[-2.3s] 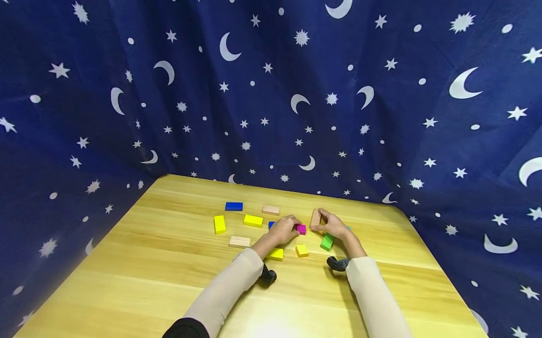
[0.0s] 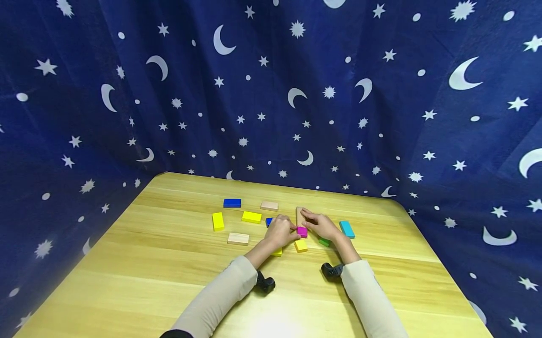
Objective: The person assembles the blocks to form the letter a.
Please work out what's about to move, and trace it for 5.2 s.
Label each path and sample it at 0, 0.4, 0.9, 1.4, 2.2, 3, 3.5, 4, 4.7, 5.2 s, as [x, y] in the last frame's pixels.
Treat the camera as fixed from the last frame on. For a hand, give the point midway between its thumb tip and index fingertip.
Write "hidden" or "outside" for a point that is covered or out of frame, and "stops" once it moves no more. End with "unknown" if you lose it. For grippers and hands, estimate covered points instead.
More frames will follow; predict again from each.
orange-yellow square block: [301, 245] [301, 245] [300, 244] [277, 237] [270, 234] stops
green rectangular block: [324, 240] [324, 240] [324, 240] [324, 240] [326, 238] [314, 248] [286, 252] [286, 253] [293, 263] [293, 263]
left hand: [306, 235] [306, 236] [306, 248] [282, 242] [280, 221] [279, 220] [280, 218] [294, 244] [300, 266] [301, 267]
right hand: [309, 218] [311, 223] [310, 226] [310, 227] [323, 226] [320, 254] [295, 252] [309, 219] [310, 225] [308, 220]

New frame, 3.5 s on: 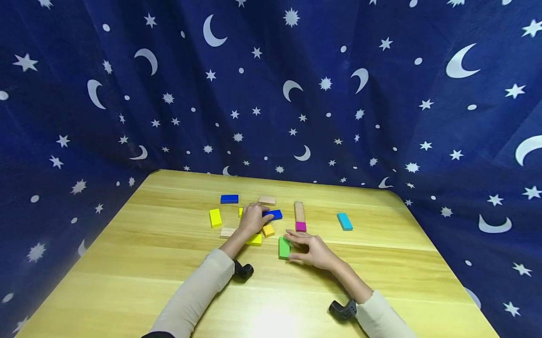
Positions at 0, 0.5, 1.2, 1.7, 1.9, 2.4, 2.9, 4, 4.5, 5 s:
green rectangular block: [285, 248] [285, 248] [292, 258] [292, 258] [292, 256] [295, 250] [298, 246] stops
left hand: [278, 213] [292, 239] [299, 261] [300, 261] [299, 258] [301, 253] [304, 248] [303, 248] [303, 248] [302, 244]
right hand: [293, 247] [307, 213] [308, 219] [306, 215] [306, 216] [305, 222] [307, 224] [307, 229] stops

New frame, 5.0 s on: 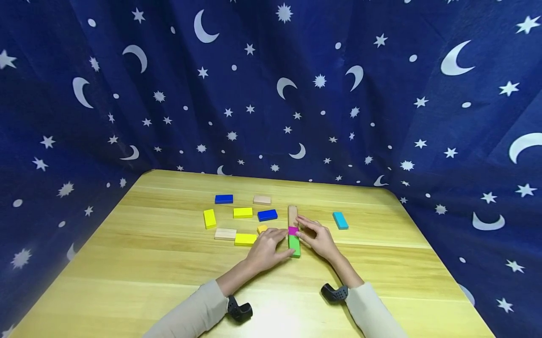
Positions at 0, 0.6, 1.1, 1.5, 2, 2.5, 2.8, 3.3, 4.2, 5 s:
orange-yellow square block: [262, 229] [262, 229] [262, 229] [262, 229] [262, 229] [262, 229] [262, 229] [262, 229] [262, 229] [228, 213]
dark blue rectangular block: [267, 215] [267, 215] [267, 215] [269, 215] [278, 227] [277, 230] stops
left hand: [297, 243] [280, 222] [272, 212] [275, 215] [286, 229] [284, 233] [280, 234] [283, 232] [279, 231] [237, 215]

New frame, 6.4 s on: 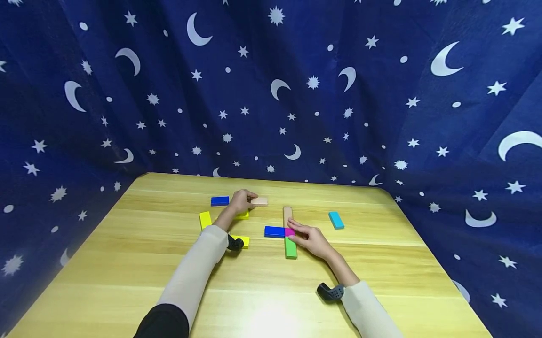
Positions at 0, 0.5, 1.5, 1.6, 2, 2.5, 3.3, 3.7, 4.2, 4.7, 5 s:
natural wood rectangular block: [259, 201] [271, 209] stops
left hand: [262, 203] [274, 212] [278, 210] [278, 209] [273, 208] [275, 208] [276, 234] stops

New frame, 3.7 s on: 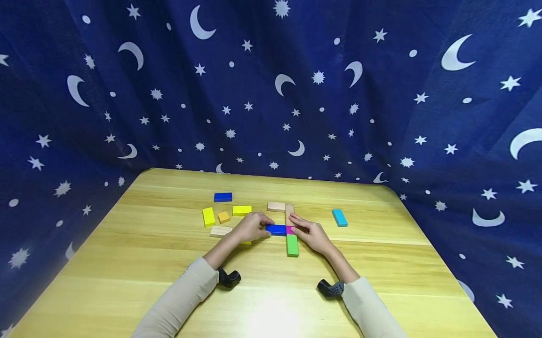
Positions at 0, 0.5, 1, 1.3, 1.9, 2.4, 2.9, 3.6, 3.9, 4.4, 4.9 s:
yellow rectangular block: [242, 210] [242, 210] [242, 210] [242, 210] [242, 210] [245, 208] [256, 204] stops
left hand: [278, 231] [278, 230] [278, 231] [279, 229] [250, 205] [250, 209] [263, 205] [264, 205] [251, 195] [228, 194] [225, 197]

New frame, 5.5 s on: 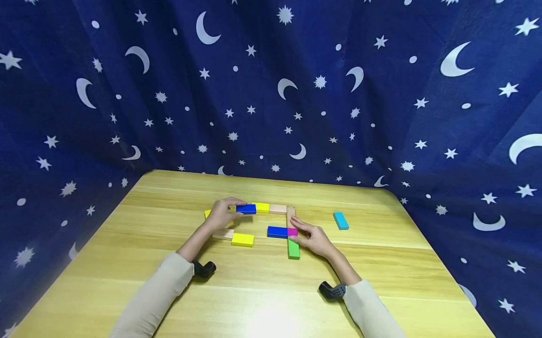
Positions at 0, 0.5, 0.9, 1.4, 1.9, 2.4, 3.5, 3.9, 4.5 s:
dark blue rectangular block: [246, 209] [256, 228] stops
left hand: [249, 210] [261, 230] [261, 233] [263, 232] [251, 224] [246, 242] [252, 246] [251, 245] [244, 241]

